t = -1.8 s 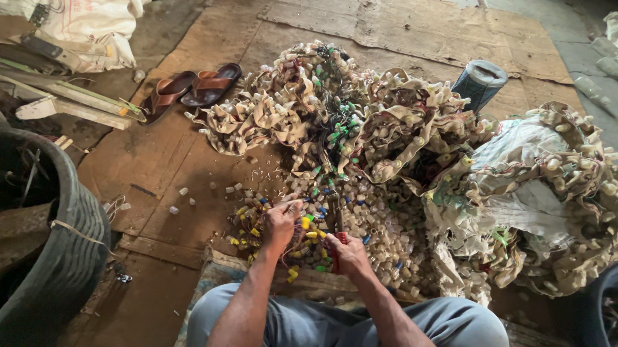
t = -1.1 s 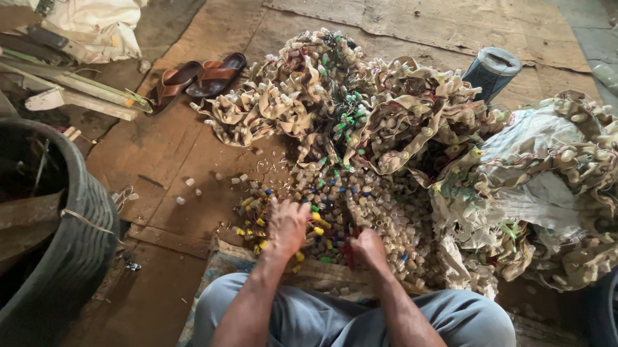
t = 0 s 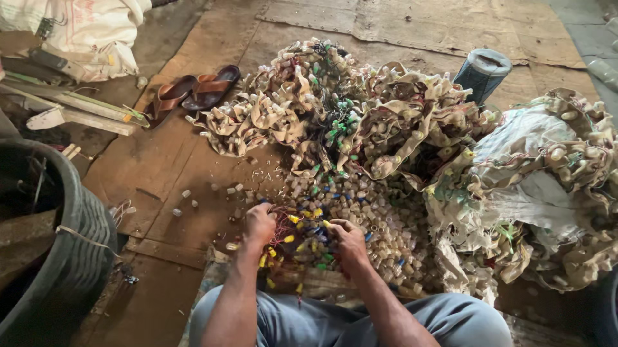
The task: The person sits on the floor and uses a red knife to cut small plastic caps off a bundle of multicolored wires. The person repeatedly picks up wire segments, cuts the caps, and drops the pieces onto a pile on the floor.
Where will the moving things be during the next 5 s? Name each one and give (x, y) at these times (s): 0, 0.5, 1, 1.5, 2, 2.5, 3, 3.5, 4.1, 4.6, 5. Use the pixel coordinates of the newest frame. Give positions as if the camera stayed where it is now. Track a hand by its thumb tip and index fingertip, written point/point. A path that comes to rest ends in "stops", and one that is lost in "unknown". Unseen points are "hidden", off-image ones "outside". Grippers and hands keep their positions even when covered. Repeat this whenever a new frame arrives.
red-handled cutting pliers: (328, 254) (328, 254) (328, 254) (328, 254) (328, 254) (328, 254) (332, 255) (324, 237) (293, 256) (285, 254) (292, 253)
red wire bundle with yellow sockets: (288, 234) (274, 240) (274, 240) (274, 240) (273, 240) (272, 242) (270, 240) (266, 236) (259, 242) stops
left hand: (277, 210)/(274, 204) (323, 232)/(323, 225) (318, 232)/(319, 223) (321, 232)/(322, 225) (312, 229)/(314, 226) (317, 231)/(321, 220) (316, 219)/(314, 218) (306, 214)/(305, 210) (298, 206)/(296, 205) (303, 215)/(303, 210) (298, 217)/(303, 210)
right hand: (331, 224)/(328, 221) (333, 218)/(330, 225) (332, 230)/(329, 222) (335, 222)/(333, 222) (336, 223)/(333, 221) (341, 221)/(336, 222) (349, 242)/(354, 241) (339, 250)/(341, 251) (326, 275)/(327, 265) (325, 272)/(324, 260) (325, 267)/(329, 258)

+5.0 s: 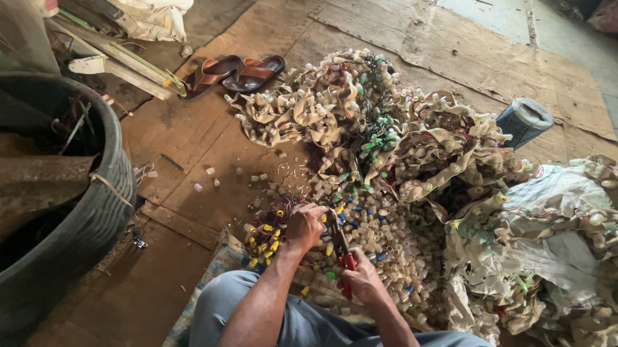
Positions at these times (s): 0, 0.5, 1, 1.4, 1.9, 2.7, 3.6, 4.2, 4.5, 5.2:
red-handled cutting pliers: (342, 251) (369, 243) (358, 251) (356, 264) (356, 264) (356, 264) (356, 264) (356, 264) (344, 256) (339, 249)
red wire bundle with yellow sockets: (274, 231) (277, 227) (283, 231) (285, 229) (288, 230) (288, 229) (288, 231) (288, 230) (285, 231) (280, 231)
left hand: (318, 213)/(324, 208) (329, 213)/(330, 200) (324, 242)/(324, 244) (333, 238)/(333, 238) (337, 240)/(340, 238) (337, 239)/(338, 237) (335, 244)/(343, 235) (338, 229)/(337, 229) (333, 223)/(330, 220) (312, 203)/(313, 205)
right hand: (337, 268)/(342, 261) (357, 243)/(357, 254) (349, 258)/(349, 261) (359, 236)/(354, 234) (353, 237)/(350, 233) (357, 238)/(357, 231) (348, 238)/(347, 239) (352, 237)/(352, 250) (338, 273)/(345, 281) (332, 278)/(326, 260)

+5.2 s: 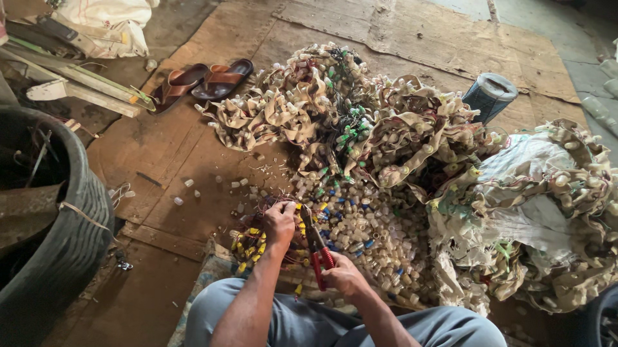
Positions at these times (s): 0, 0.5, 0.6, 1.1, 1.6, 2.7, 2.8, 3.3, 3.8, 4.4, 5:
red-handled cutting pliers: (316, 247) (318, 248) (318, 248) (338, 235) (344, 236) (339, 266) (339, 266) (339, 266) (339, 266) (339, 266) (335, 257)
red wire bundle with yellow sockets: (265, 234) (266, 236) (266, 236) (270, 233) (272, 228) (277, 229) (277, 229) (276, 228) (277, 228) (274, 226) (270, 229)
left hand: (294, 203)/(295, 205) (296, 208)/(297, 209) (296, 209)/(298, 211) (302, 209)/(304, 211) (308, 223)/(306, 223) (311, 239)/(318, 235) (314, 239)/(317, 236) (307, 239)/(317, 220) (314, 242)/(322, 233) (307, 235)/(312, 226) (309, 222)/(310, 218)
right hand: (321, 275)/(313, 258) (327, 276)/(315, 259) (327, 276)/(315, 259) (331, 241)/(328, 254) (338, 246)/(337, 248) (328, 239)/(327, 233) (334, 227)/(331, 233) (331, 235)/(328, 232) (325, 239)/(321, 241) (333, 233)/(331, 232) (331, 268)/(341, 265)

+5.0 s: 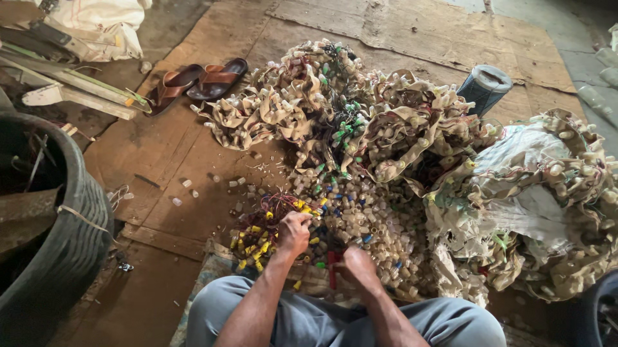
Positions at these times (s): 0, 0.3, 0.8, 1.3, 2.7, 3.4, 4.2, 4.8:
red-handled cutting pliers: (335, 255) (334, 243) (315, 250) (315, 248) (344, 242) (355, 262) stops
red wire bundle with yellow sockets: (270, 229) (268, 233) (267, 233) (267, 232) (275, 228) (280, 221) (279, 226) (278, 227)
left hand: (309, 221)/(310, 217) (304, 213)/(303, 211) (298, 209)/(297, 207) (300, 212)/(300, 210) (312, 248)/(309, 245) (311, 249)/(312, 239) (316, 238)/(320, 231) (315, 239)/(320, 232)
right hand: (333, 267)/(343, 263) (329, 250)/(330, 257) (314, 260)/(315, 266) (313, 260)/(313, 264) (341, 250)/(340, 255) (319, 242)/(313, 231) (332, 231)/(330, 227) (333, 235)/(333, 228)

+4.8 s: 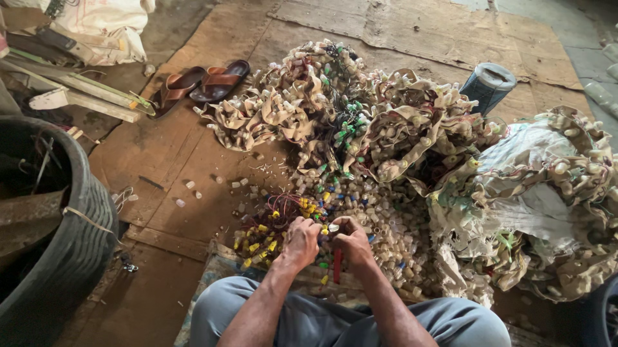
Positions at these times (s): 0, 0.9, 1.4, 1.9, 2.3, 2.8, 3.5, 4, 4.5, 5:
red-handled cutting pliers: (338, 258) (338, 258) (338, 258) (336, 244) (322, 240) (310, 244) (313, 244) (314, 240) (343, 237) (340, 248)
left hand: (313, 238)/(318, 230) (311, 238)/(320, 225) (320, 232)/(322, 229) (314, 220)/(312, 220) (298, 208)/(298, 206) (296, 206)/(295, 204) (300, 211)/(300, 211) (300, 210)/(301, 209) (301, 209)/(299, 203) (290, 241)/(288, 242)
right hand: (332, 234)/(331, 226) (324, 233)/(323, 231) (332, 225)/(329, 226) (339, 256)/(345, 256) (330, 256)/(325, 249) (322, 267)/(322, 264) (323, 262)/(322, 260) (313, 250)/(319, 263) (338, 235)/(340, 247) (342, 250)/(342, 251)

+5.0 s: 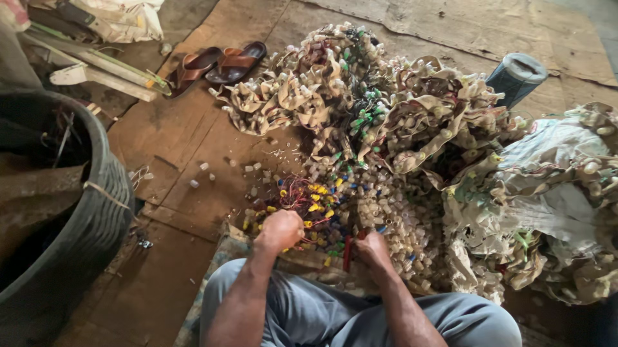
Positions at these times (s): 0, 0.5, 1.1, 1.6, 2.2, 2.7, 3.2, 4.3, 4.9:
red-handled cutting pliers: (351, 237) (351, 247) (351, 247) (351, 247) (351, 247) (351, 247) (351, 247) (351, 247) (372, 207)
left hand: (300, 229)/(298, 230) (310, 214)/(308, 215) (316, 213)/(316, 211) (309, 207)/(305, 195) (338, 225)/(340, 219) (325, 224)/(329, 223) (329, 225)/(329, 225) (329, 212)/(328, 212) (315, 201)/(314, 199)
right hand: (351, 241)/(352, 241) (343, 232)/(348, 224) (355, 217)/(352, 215) (303, 268)/(307, 242) (347, 212)/(347, 227) (344, 222)/(342, 218) (346, 220)/(343, 217) (361, 233)/(366, 230) (363, 232)/(361, 222)

